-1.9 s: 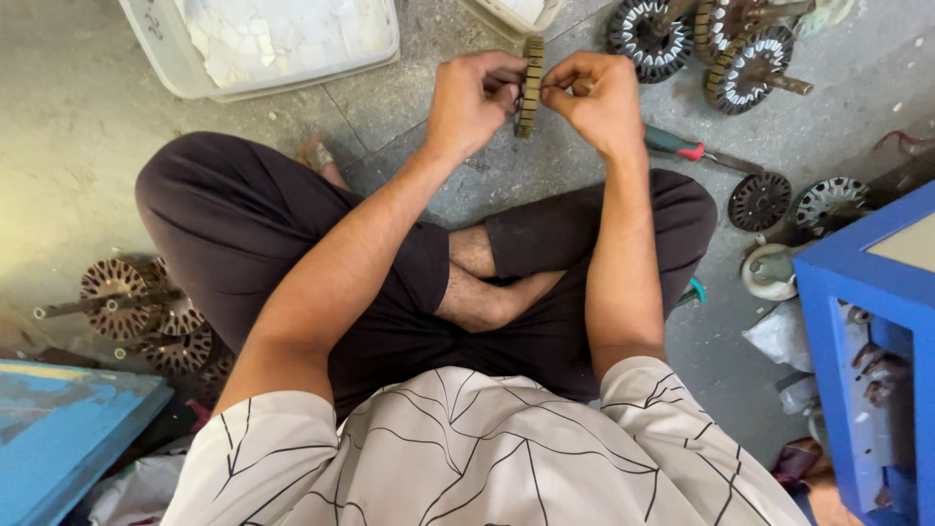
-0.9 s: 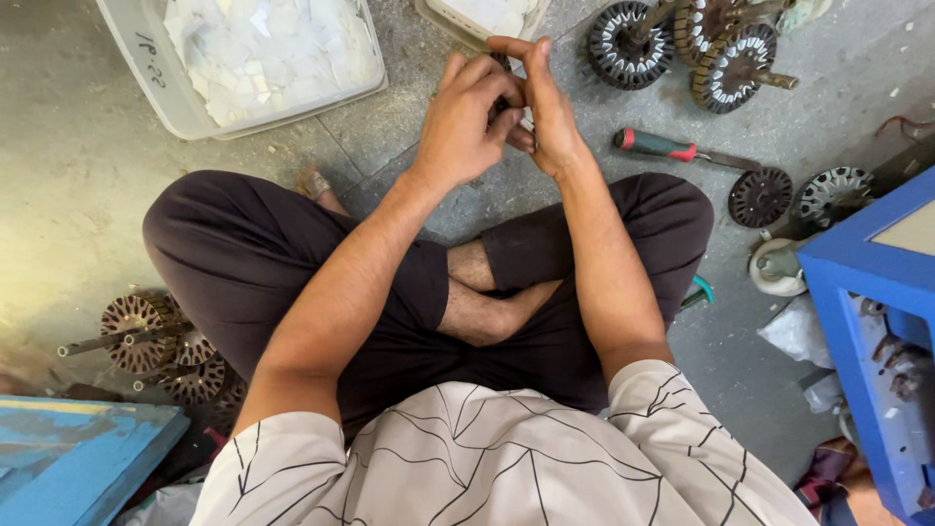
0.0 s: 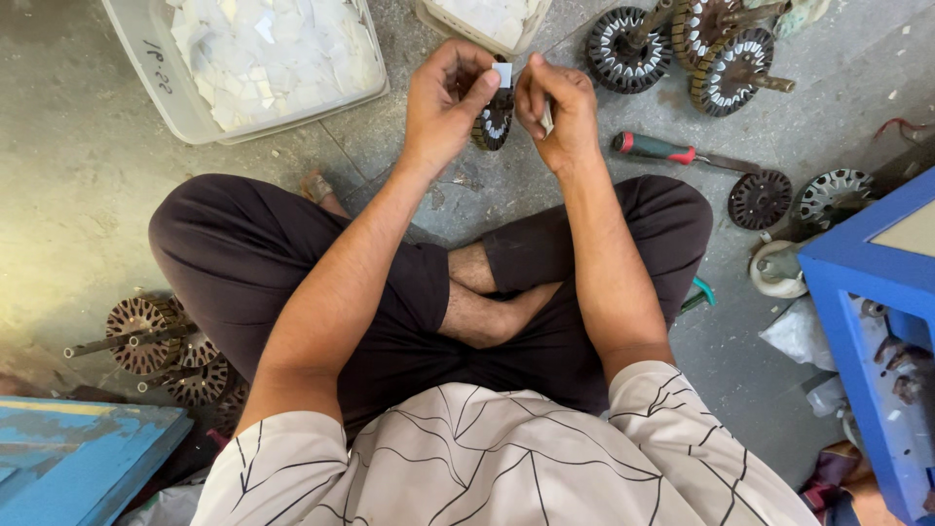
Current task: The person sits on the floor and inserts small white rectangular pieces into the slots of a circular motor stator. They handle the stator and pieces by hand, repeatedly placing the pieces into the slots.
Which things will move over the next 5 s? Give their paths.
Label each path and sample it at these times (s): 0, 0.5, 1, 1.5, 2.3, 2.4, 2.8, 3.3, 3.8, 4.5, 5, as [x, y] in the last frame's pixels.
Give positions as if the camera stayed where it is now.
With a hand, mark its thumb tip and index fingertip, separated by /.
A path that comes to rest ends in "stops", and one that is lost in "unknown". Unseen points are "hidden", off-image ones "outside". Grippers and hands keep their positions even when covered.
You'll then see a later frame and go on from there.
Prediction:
bunch of small white pieces: [546, 117] [552, 95] hidden hidden hidden hidden hidden hidden [523, 120] hidden hidden
small white rectangular piece: [501, 75] [506, 72] [495, 92] [502, 80] [495, 90] [492, 90] [491, 97] hidden hidden hidden hidden
small white rectangular piece: hidden hidden hidden hidden hidden hidden hidden hidden hidden [505, 69] [494, 88]
left hand: [501, 74]/[492, 70] [500, 77]/[496, 72] [490, 92]/[483, 95] [490, 81]/[477, 87] [466, 81]/[468, 69] [462, 84]/[468, 69] [467, 94]/[470, 71] [461, 94]/[466, 65] [512, 118]/[511, 104] [498, 74]/[496, 69] [491, 86]/[483, 89]
right hand: [541, 55]/[541, 100] [511, 74]/[520, 68] [502, 93]/[501, 74] [509, 87]/[511, 72] [506, 99]/[509, 75] [504, 94]/[504, 82] [501, 95]/[498, 85] [501, 99]/[494, 91] [542, 58]/[513, 41] [513, 73]/[517, 66] [501, 90]/[500, 75]

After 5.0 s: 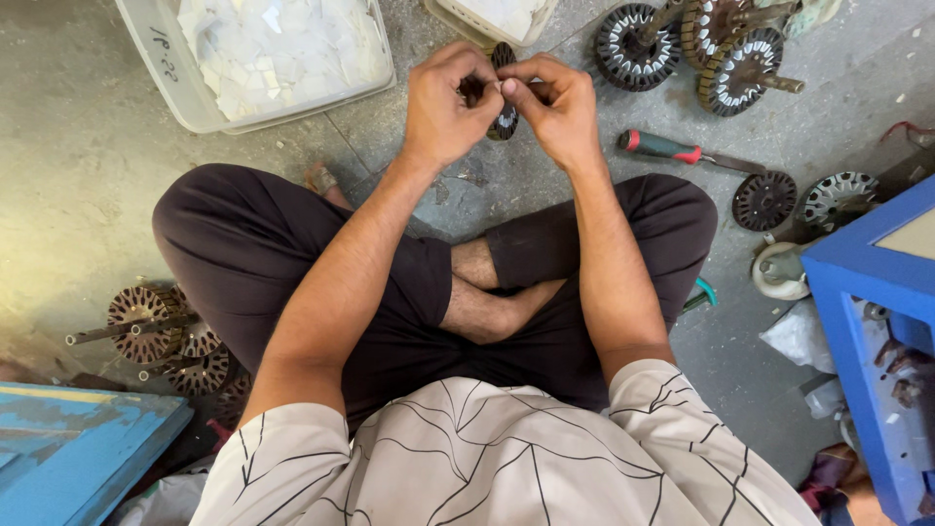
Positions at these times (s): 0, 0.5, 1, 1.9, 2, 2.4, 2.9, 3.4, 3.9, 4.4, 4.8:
left hand: [496, 83]/[489, 86] [486, 73]/[482, 65] [484, 79]/[478, 76] [471, 90]/[477, 70] [471, 90]/[477, 70] [490, 92]/[498, 73] [469, 86]/[484, 62] [525, 124]/[524, 115] [533, 136]/[533, 121] [534, 136]/[536, 130] [530, 122]/[528, 112]
right hand: [507, 87]/[506, 72] [510, 80]/[512, 66] [503, 90]/[501, 76] [504, 92]/[504, 82] [504, 93]/[504, 81] [524, 99]/[521, 89] [515, 62]/[511, 77] [556, 39]/[504, 64] [561, 40]/[504, 66] stops

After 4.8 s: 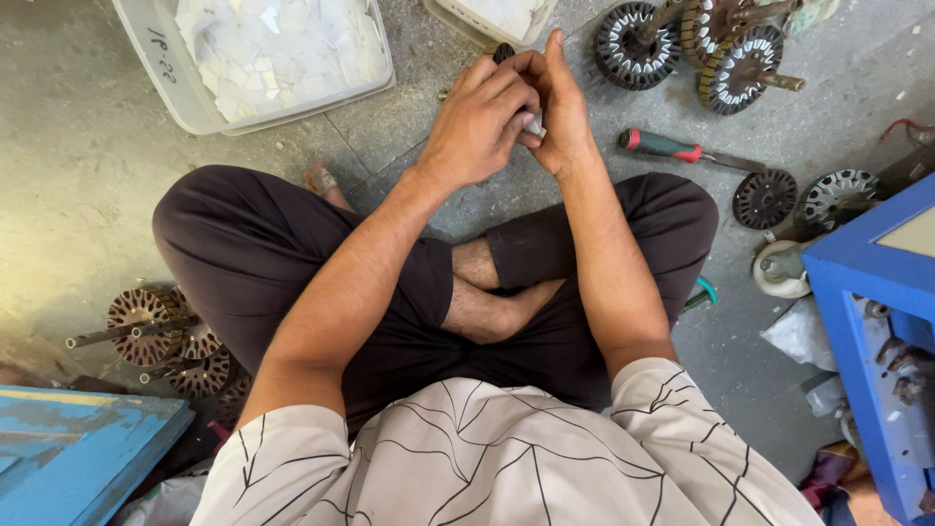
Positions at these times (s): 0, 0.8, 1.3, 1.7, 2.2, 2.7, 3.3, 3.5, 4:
bunch of small white pieces: [535, 127] [536, 129] [540, 108] hidden hidden hidden hidden hidden hidden
small white rectangular piece: hidden [533, 114] [502, 60] [515, 67] [513, 71] [505, 81] [509, 69] [499, 74] [491, 81]
left hand: [530, 122]/[528, 112] [535, 108]/[529, 100] [494, 52]/[494, 50] [509, 71]/[500, 68] [505, 73]/[497, 74] [498, 85]/[492, 79] [491, 73]/[476, 51] [474, 66]/[470, 52] [477, 69]/[473, 67]
right hand: [564, 36]/[506, 73] [564, 36]/[515, 78] [536, 57]/[528, 70] [527, 63]/[528, 58] [522, 70]/[530, 68] [512, 81]/[511, 68] [520, 77]/[520, 61] [508, 82]/[507, 66] [504, 87]/[498, 77]

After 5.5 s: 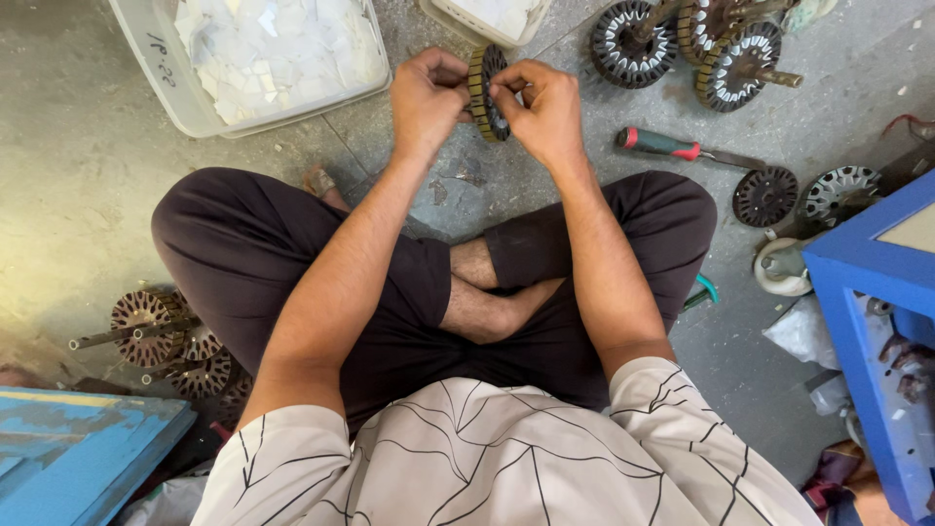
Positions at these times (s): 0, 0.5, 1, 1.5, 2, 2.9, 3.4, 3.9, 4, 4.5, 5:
small white rectangular piece: hidden hidden [495, 71] [505, 66] [494, 81] [489, 81] [488, 87] [486, 92] [486, 92] [487, 90] hidden
left hand: [467, 83]/[468, 68] [516, 106]/[512, 97] [491, 61]/[492, 48] [499, 71]/[488, 69] [486, 83]/[481, 82] [470, 77]/[464, 69] [464, 78]/[466, 75] [455, 82]/[460, 78] [451, 82]/[458, 77] [460, 76]/[464, 78] [449, 92]/[455, 91]
right hand: [495, 84]/[494, 77] [549, 45]/[502, 45] [506, 72]/[508, 66] [514, 65]/[520, 62] [503, 81]/[502, 65] [503, 83]/[500, 74] [500, 92]/[497, 83] [494, 93]/[493, 82] [493, 95]/[489, 83] [494, 90]/[496, 79] [495, 105]/[492, 99]

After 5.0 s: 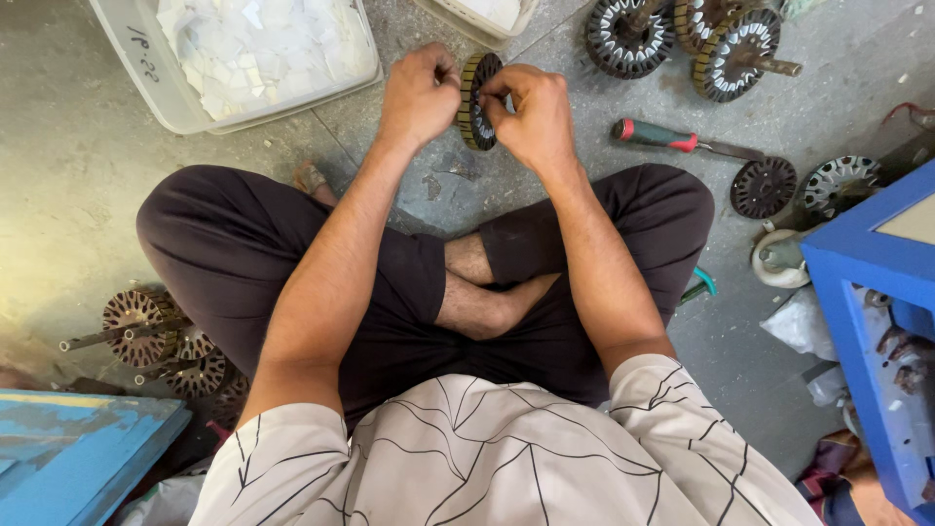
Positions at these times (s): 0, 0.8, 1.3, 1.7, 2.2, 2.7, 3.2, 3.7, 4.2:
circular slotted motor stator: [479, 101] [483, 97] [527, 104] [525, 103] [490, 94] stops
small white rectangular piece: hidden hidden hidden hidden hidden hidden [515, 80] [489, 63] [481, 76]
left hand: [442, 85]/[448, 84] [442, 38]/[454, 70] [517, 110]/[515, 86] [519, 115]/[516, 84] [466, 90]/[469, 63] [515, 123]/[512, 112] [510, 90]/[494, 86] [485, 61]/[480, 50] [471, 59]/[483, 57]
right hand: [489, 98]/[486, 92] [500, 84]/[495, 77] [548, 100]/[543, 90] [542, 103]/[543, 91] [500, 91]/[499, 78] [544, 33]/[494, 55] [540, 37]/[502, 68] [513, 67]/[505, 64] [491, 76]/[496, 71]

